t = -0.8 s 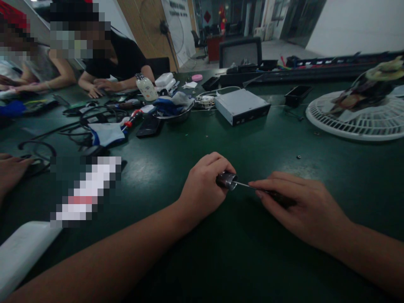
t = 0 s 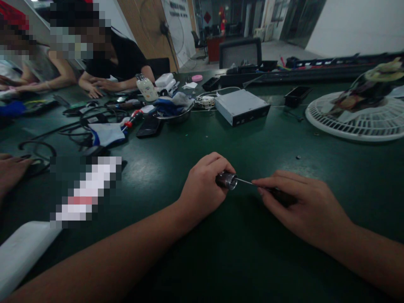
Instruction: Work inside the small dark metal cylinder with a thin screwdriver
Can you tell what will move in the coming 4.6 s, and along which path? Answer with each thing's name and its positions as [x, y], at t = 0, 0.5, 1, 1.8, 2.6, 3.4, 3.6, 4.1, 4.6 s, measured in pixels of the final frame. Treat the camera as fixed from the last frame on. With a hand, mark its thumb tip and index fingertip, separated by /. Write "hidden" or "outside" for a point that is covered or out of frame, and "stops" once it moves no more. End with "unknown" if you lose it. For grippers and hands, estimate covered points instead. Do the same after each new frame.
small dark metal cylinder: [227, 180] [228, 179] [228, 179] [228, 180] [227, 180] [227, 169] [227, 169] [243, 190] [245, 193]
thin screwdriver with dark handle: [265, 189] [263, 188] [262, 191] [264, 188] [258, 194] [260, 190] [262, 189] [274, 184] [272, 204]
left hand: [224, 178]/[232, 176] [224, 176]/[233, 176] [225, 177]/[232, 176] [224, 179]/[232, 177] [223, 184]/[233, 183] [230, 173]/[231, 167] [229, 175]/[229, 166] [242, 199]/[246, 187] [247, 205]/[251, 191]
right hand: [265, 192]/[252, 186] [264, 191]/[249, 186] [263, 194]/[248, 188] [263, 191]/[250, 185] [258, 195]/[243, 191] [260, 194]/[255, 191] [258, 192]/[249, 190] [255, 192]/[253, 188] [255, 211]/[250, 209]

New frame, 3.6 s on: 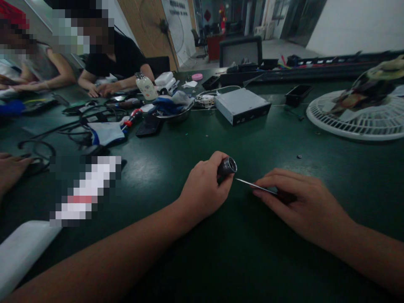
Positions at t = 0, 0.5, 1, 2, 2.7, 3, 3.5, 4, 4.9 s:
small dark metal cylinder: [227, 168] [245, 190] [246, 194] [251, 197] [228, 176] [226, 179] [228, 182] [230, 180] [233, 179]
thin screwdriver with dark handle: [264, 189] [278, 184] [277, 207] [281, 191] [269, 181] [267, 191] [268, 189] [269, 188] [270, 194]
left hand: [229, 174]/[230, 166] [243, 200]/[248, 187] [249, 207]/[253, 192] [258, 212]/[258, 193] [228, 178]/[230, 170] [226, 180]/[230, 174] [226, 180]/[230, 177] [229, 181]/[237, 177] [236, 185]/[233, 168]
right hand: [261, 193]/[251, 190] [258, 193]/[256, 189] [259, 213]/[253, 211] [263, 196]/[263, 190] [266, 187]/[258, 177] [264, 195]/[252, 188] [265, 193]/[253, 188] [267, 193]/[254, 186] [268, 195]/[258, 191]

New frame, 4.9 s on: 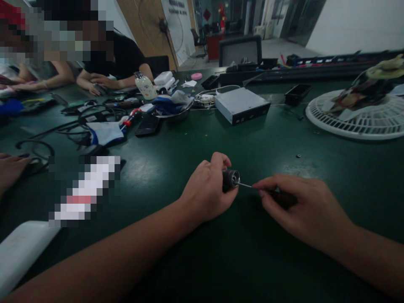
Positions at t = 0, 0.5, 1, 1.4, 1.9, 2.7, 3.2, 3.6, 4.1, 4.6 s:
small dark metal cylinder: [230, 178] [235, 172] [231, 178] [232, 174] [232, 177] [233, 182] [236, 182] [229, 167] [224, 165] [243, 191]
thin screwdriver with dark handle: [266, 193] [268, 186] [264, 190] [267, 187] [262, 193] [263, 196] [265, 189] [263, 184] [266, 185] [270, 190]
tiny metal insert: hidden hidden hidden hidden hidden hidden [248, 193] [248, 193] [255, 185] hidden
left hand: [234, 184]/[230, 168] [242, 180]/[240, 164] [234, 184]/[231, 171] [237, 182]/[239, 170] [237, 184]/[234, 174] [232, 188]/[235, 175] [238, 187]/[245, 174] [233, 173]/[235, 159] [232, 171]/[223, 154] [251, 206]/[247, 187]
right hand: [265, 194]/[255, 190] [265, 190]/[253, 184] [261, 193]/[249, 188] [264, 191]/[254, 186] [262, 196]/[251, 194] [262, 198]/[249, 195] [262, 191]/[251, 186] [257, 194]/[255, 183] [257, 189]/[259, 187] [258, 193]/[254, 194]

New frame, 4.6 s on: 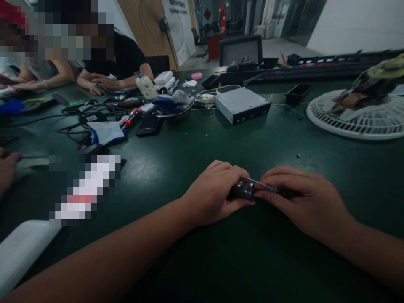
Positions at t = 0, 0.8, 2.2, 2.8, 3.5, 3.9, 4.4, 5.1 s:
small dark metal cylinder: [244, 189] [243, 182] [231, 175] [230, 176] [231, 176] [229, 172] [247, 186] [251, 204]
thin screwdriver with dark handle: [271, 189] [270, 180] [268, 185] [266, 185] [267, 185] [268, 182] [266, 174] [264, 176]
left hand: [252, 204]/[248, 185] [246, 192]/[244, 176] [229, 177]/[232, 173] [228, 177]/[232, 174] [228, 177]/[232, 174] [231, 177]/[231, 167] [249, 197]/[253, 183] [253, 216]/[265, 205]
right hand: [260, 191]/[255, 193] [264, 186]/[256, 176] [264, 187]/[252, 181] [263, 188]/[249, 182] [263, 188]/[251, 183] [266, 187]/[254, 179] [264, 179]/[262, 184] [261, 195]/[266, 190]

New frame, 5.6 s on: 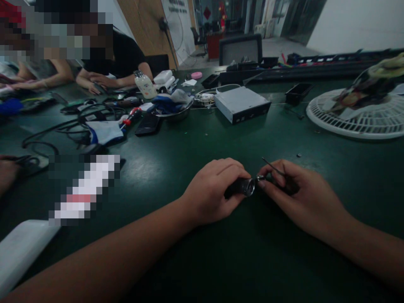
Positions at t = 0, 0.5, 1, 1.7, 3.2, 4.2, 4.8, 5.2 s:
small dark metal cylinder: [244, 187] [245, 192] [251, 198] [223, 167] [227, 169] [227, 171] [229, 171] [227, 174]
thin screwdriver with dark handle: [281, 173] [280, 178] [279, 180] [266, 181] [268, 184] [268, 179] [269, 186] [266, 185]
left hand: [243, 192]/[248, 183] [246, 195]/[253, 188] [248, 200]/[263, 195] [225, 169]/[222, 162] [228, 171]/[227, 168] [226, 173]/[227, 169] [226, 172]/[228, 170] [226, 174]/[230, 172]
right hand: [263, 183]/[280, 190] [258, 191]/[280, 193] [260, 193]/[273, 194] [263, 185]/[252, 180] [266, 187]/[253, 181] [266, 183]/[254, 178] [266, 187]/[254, 183] [266, 187]/[251, 182]

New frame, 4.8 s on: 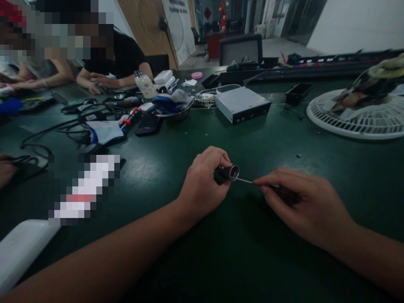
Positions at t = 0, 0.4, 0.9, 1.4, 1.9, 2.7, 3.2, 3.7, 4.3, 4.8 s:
small dark metal cylinder: [229, 173] [226, 176] [226, 178] [229, 175] [225, 172] [251, 205] [248, 201] [243, 188] [243, 191] [247, 197]
thin screwdriver with dark handle: [268, 188] [266, 187] [266, 182] [264, 189] [270, 175] [275, 195] [271, 201] [283, 190] [278, 203] [273, 205]
tiny metal insert: hidden hidden hidden hidden [237, 176] hidden hidden [260, 181] hidden hidden
left hand: [226, 174]/[228, 171] [225, 175]/[230, 173] [228, 175]/[232, 175] [228, 174]/[233, 174] [223, 175]/[230, 165] [247, 201]/[256, 203] [255, 215]/[257, 219] [239, 189]/[250, 182] [240, 194]/[249, 186] [247, 200]/[257, 191]
right hand: [266, 188]/[254, 185] [266, 189]/[250, 183] [264, 186]/[251, 181] [262, 191]/[249, 187] [262, 182]/[254, 176] [259, 188]/[250, 177] [261, 203]/[251, 201] [266, 184]/[255, 180] [258, 190]/[252, 187] [257, 194]/[257, 190]

